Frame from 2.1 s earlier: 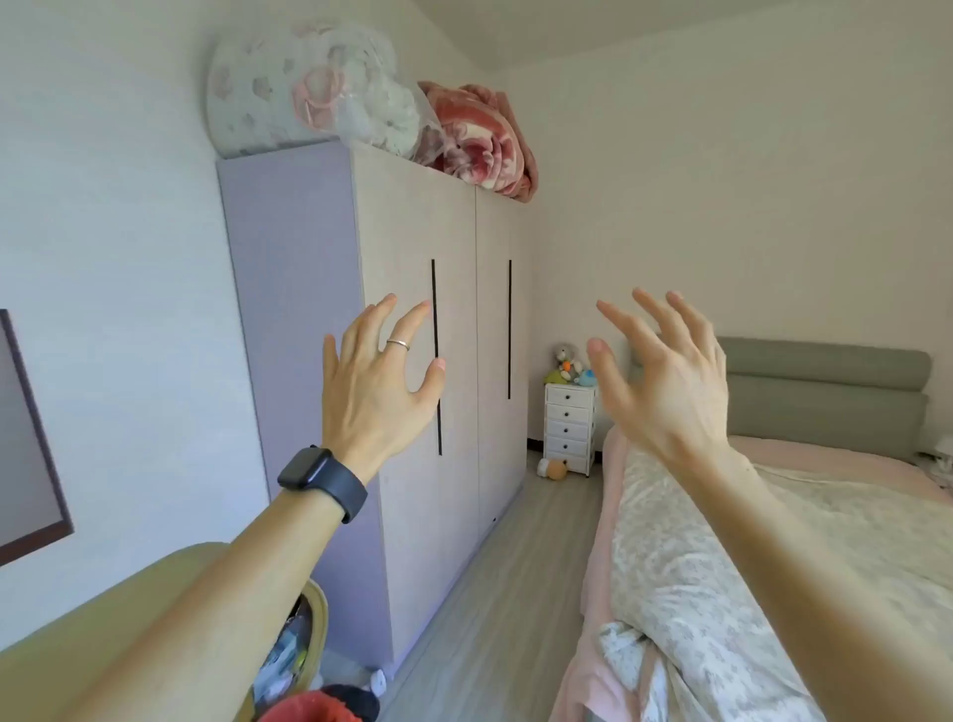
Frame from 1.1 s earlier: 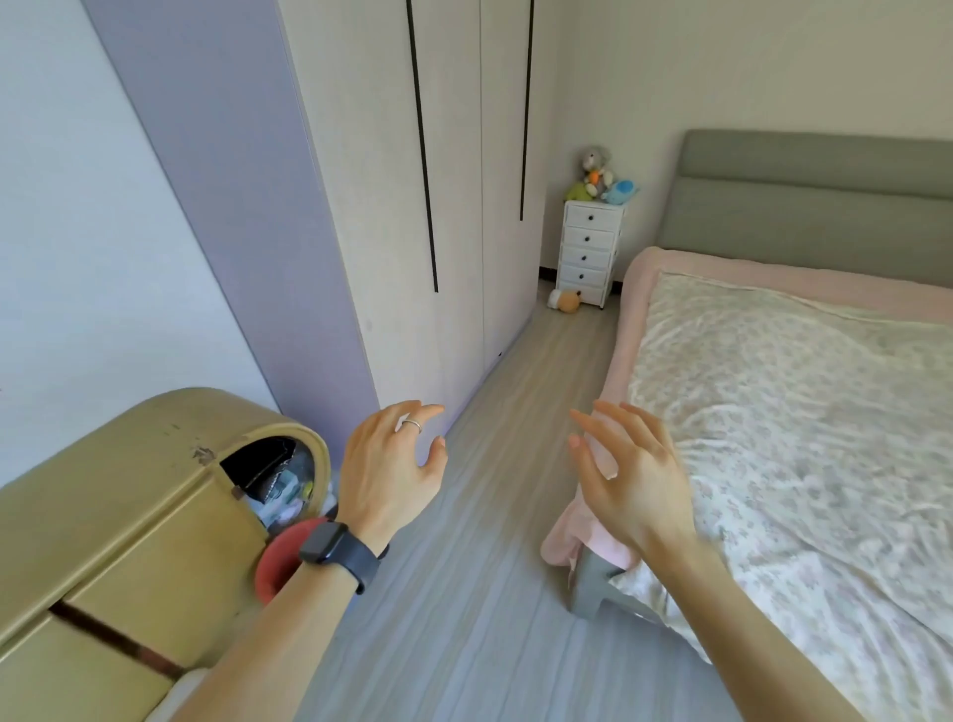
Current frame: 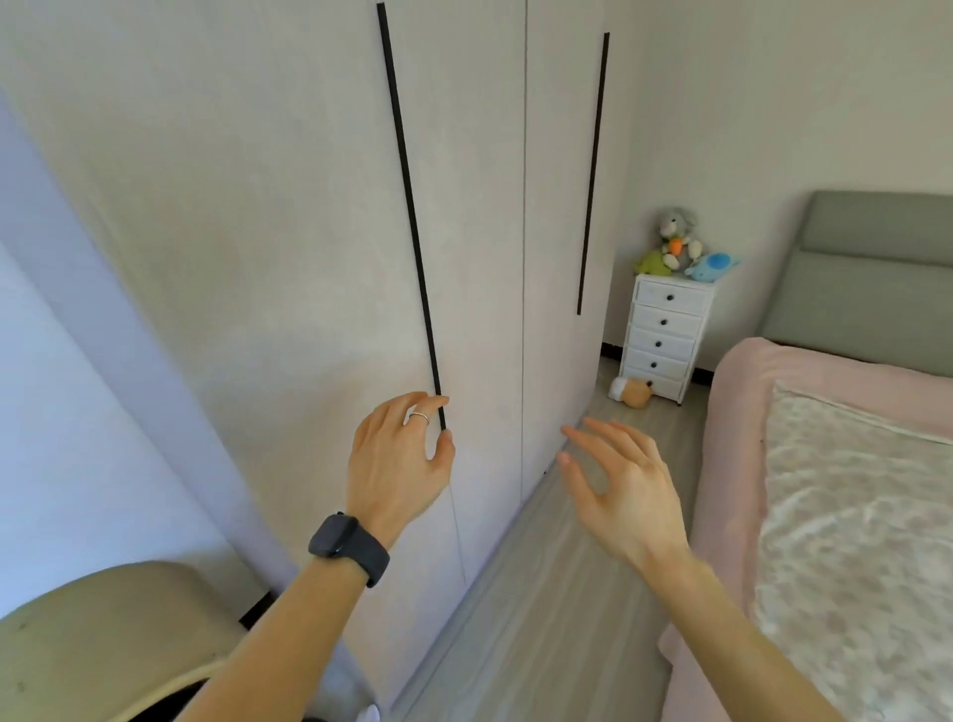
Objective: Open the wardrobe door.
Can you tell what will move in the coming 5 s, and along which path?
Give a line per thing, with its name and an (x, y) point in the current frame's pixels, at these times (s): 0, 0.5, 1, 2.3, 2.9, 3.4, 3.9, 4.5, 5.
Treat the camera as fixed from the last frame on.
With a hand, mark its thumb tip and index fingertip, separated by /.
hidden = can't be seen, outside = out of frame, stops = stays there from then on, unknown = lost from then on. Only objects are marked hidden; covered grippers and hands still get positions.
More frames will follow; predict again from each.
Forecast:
wardrobe door with long black handle: (283, 268) (283, 268) (287, 168) (408, 207) (490, 274) (451, 315) (469, 314) (415, 139) (415, 139)
plain wardrobe door without handle: (469, 238) (469, 238) (469, 238) (469, 238) (469, 238) (469, 238) (469, 238) (469, 238) (432, 164)
left hand: (439, 435)/(439, 402) (416, 232)/(405, 197) (412, 175)/(387, 129) (467, 198)/(444, 132) (528, 248)/(468, 247) (495, 382)/(490, 335) (463, 458)/(455, 414) (456, 302)/(435, 289) (415, 167)/(411, 158)
right hand: (567, 462)/(567, 433) (477, 270)/(475, 249) (429, 188)/(422, 153) (471, 244)/(463, 227) (530, 338)/(504, 312) (491, 555)/(425, 452) (488, 516)/(440, 461) (484, 280)/(470, 268) (441, 156)/(439, 115)

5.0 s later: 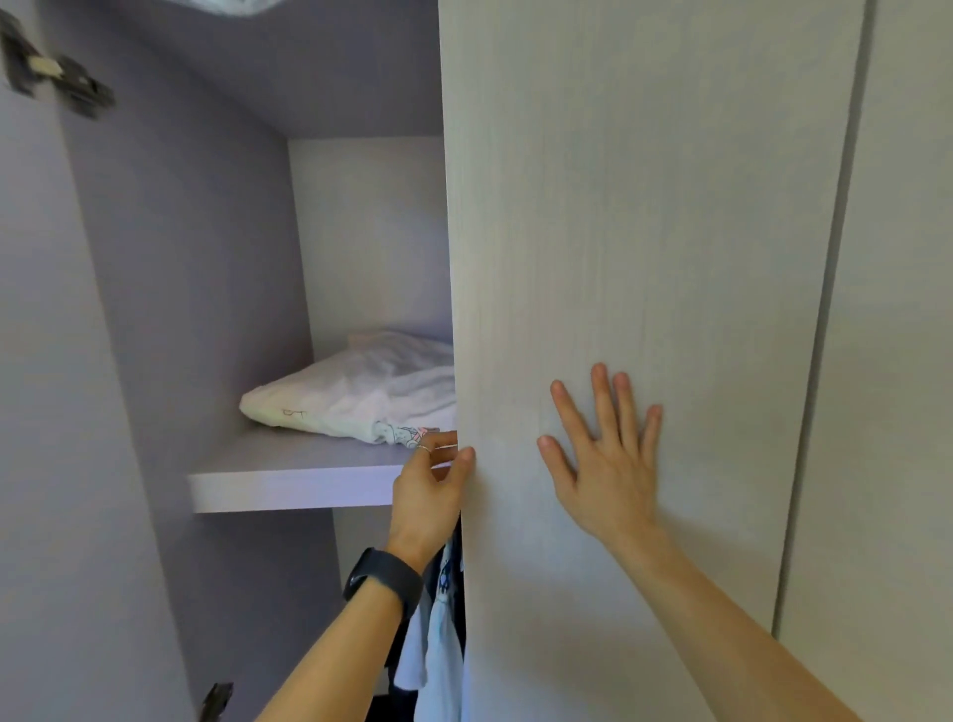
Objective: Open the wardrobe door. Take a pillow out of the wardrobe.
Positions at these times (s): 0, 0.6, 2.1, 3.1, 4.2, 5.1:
plain wardrobe door without handle: (633, 417) (624, 438) outside (725, 588) stops
pale pink pillow with strawberry patch: (380, 392) (380, 392) (380, 392) (380, 392) (492, 418) (439, 456)
left hand: (471, 446)/(466, 435) (469, 462)/(465, 452) outside (487, 610)/(498, 570) (450, 436)/(421, 434) (355, 595)/(312, 552)
right hand: (550, 435)/(566, 382) (557, 442)/(574, 388) outside (624, 640)/(623, 602) (508, 543)/(505, 479) (505, 467)/(528, 443)

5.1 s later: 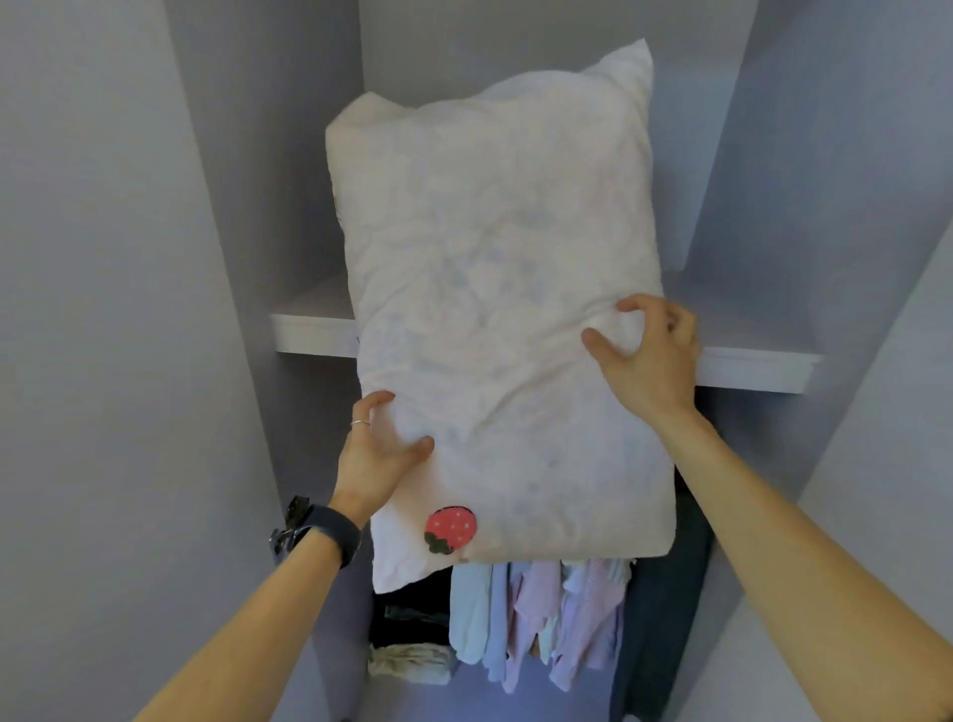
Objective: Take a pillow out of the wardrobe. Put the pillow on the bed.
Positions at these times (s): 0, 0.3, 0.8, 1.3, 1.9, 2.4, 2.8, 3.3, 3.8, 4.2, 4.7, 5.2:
pale pink pillow with strawberry patch: (506, 327) (502, 368) (493, 363) (457, 539) outside outside outside outside hidden hidden hidden hidden
left hand: (430, 434)/(391, 393) (377, 314)/(337, 285) (375, 369)/(341, 305) (340, 496)/(311, 422) outside/(350, 672) outside outside unknown
right hand: (586, 336)/(614, 316) (595, 297)/(621, 282) (585, 312)/(614, 274) (566, 529)/(590, 483) outside outside outside outside unknown

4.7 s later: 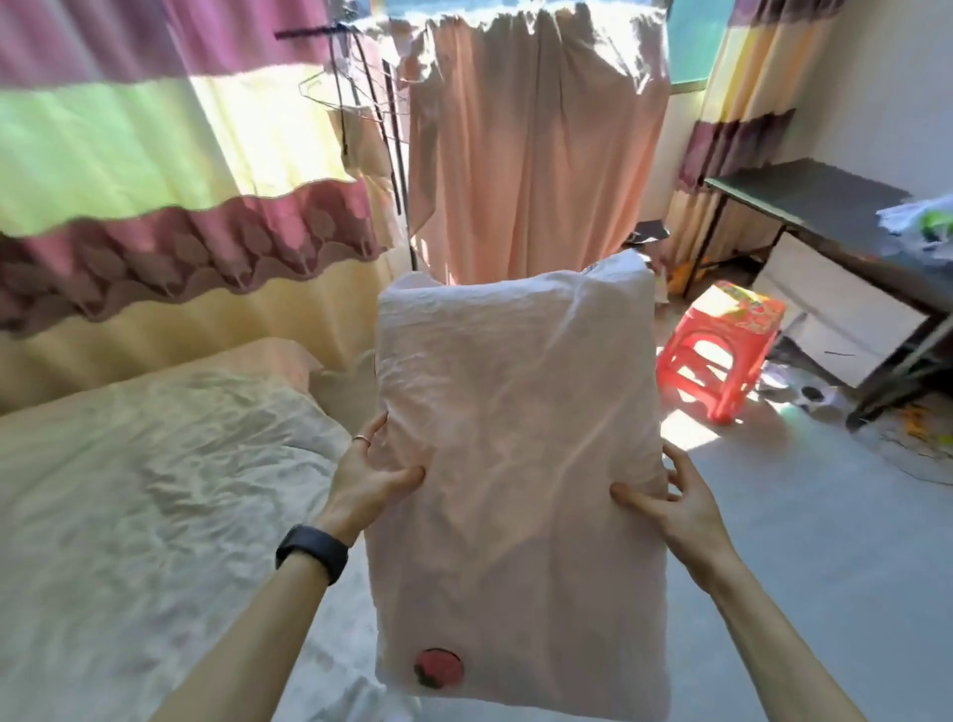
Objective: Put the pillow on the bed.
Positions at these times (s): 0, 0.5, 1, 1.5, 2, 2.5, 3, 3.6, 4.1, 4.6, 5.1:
pale pink pillow with strawberry patch: (521, 488) (465, 433) (412, 321) (313, 272) (211, 261) (153, 245) (119, 232) (35, 261) outside outside outside
left hand: (426, 470)/(392, 411) (388, 432)/(347, 410) (330, 317)/(331, 299) (248, 289)/(228, 275) (138, 270)/(121, 275) (91, 256)/(68, 266) (86, 248)/(65, 249) outside outside outside outside
right hand: (613, 491)/(641, 439) (531, 404)/(536, 368) (453, 291)/(454, 269) (338, 235)/(333, 224) (217, 215)/(223, 215) (148, 205)/(149, 205) (107, 201)/(96, 204) (7, 228)/outside outside outside outside

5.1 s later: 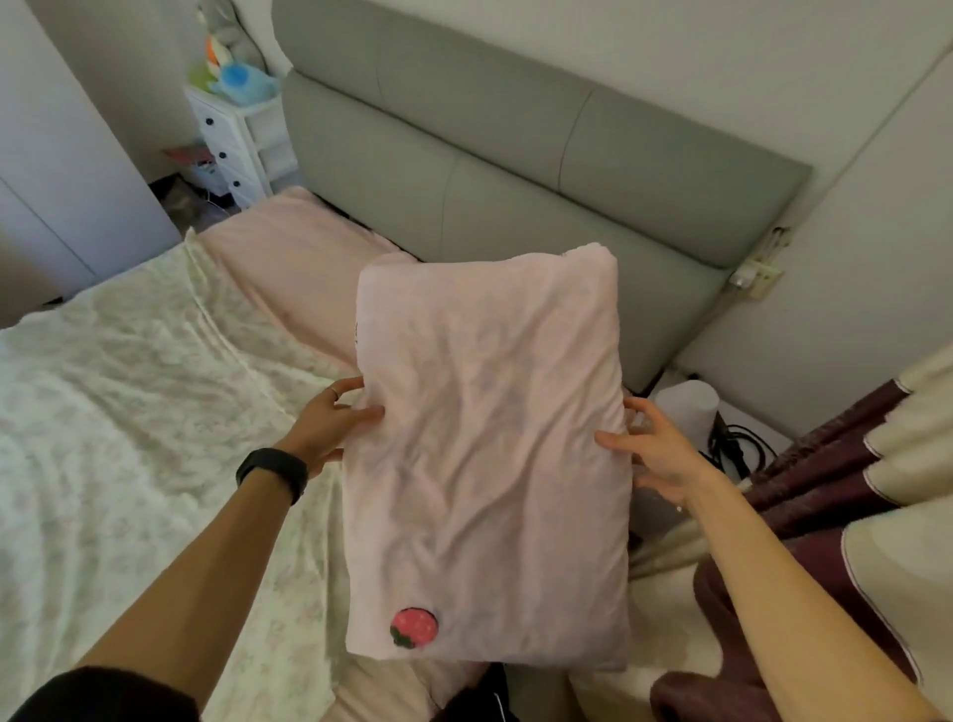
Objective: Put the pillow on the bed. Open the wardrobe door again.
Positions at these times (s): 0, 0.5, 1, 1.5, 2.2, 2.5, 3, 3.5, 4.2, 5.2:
pale pink pillow with strawberry patch: (488, 459) (499, 379) (500, 336) (495, 359) (483, 343) (480, 351) (480, 351) (480, 351) (480, 351) hidden
left hand: (385, 409)/(373, 382) (408, 343)/(392, 329) (432, 328)/(413, 330) (439, 350)/(423, 355) (438, 333)/(409, 333) (472, 345)/(443, 341) (445, 317)/(418, 309) (433, 315)/(408, 309) (517, 402)/(493, 389) unknown
right hand: (592, 435)/(610, 402) (565, 318)/(573, 303) (530, 271)/(527, 270) (511, 307)/(507, 298) (514, 301)/(513, 291) (501, 335)/(493, 319) (476, 302)/(469, 290) (445, 298)/(441, 283) (540, 348)/(536, 342) unknown

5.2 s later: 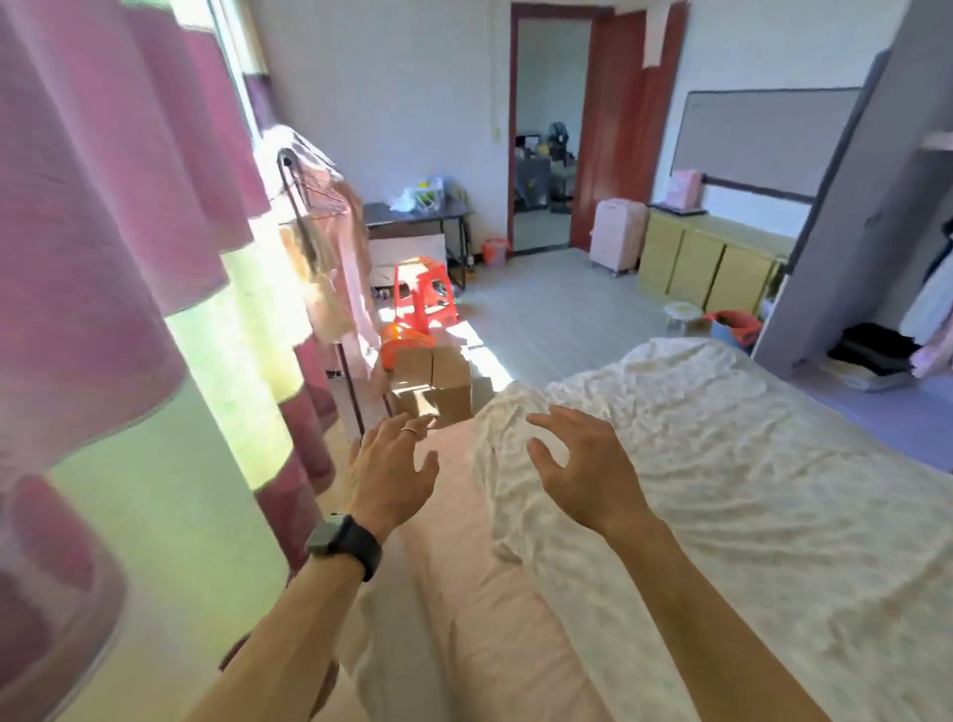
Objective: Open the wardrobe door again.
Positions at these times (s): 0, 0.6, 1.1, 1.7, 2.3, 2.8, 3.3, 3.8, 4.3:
left hand: (434, 451)/(432, 419) (363, 278)/(354, 250) (356, 270)/(353, 249) (350, 253)/(353, 240) (454, 213)/(463, 205) (521, 183)/(532, 176) (588, 170)/(599, 163) (644, 189)/(654, 187) (695, 207)/(706, 207)
right hand: (534, 441)/(528, 419) (425, 265)/(421, 257) (398, 247)/(398, 240) (383, 236)/(384, 231) (468, 209)/(474, 206) (532, 190)/(539, 186) (603, 175)/(613, 171) (662, 193)/(671, 192) (696, 208)/(706, 210)

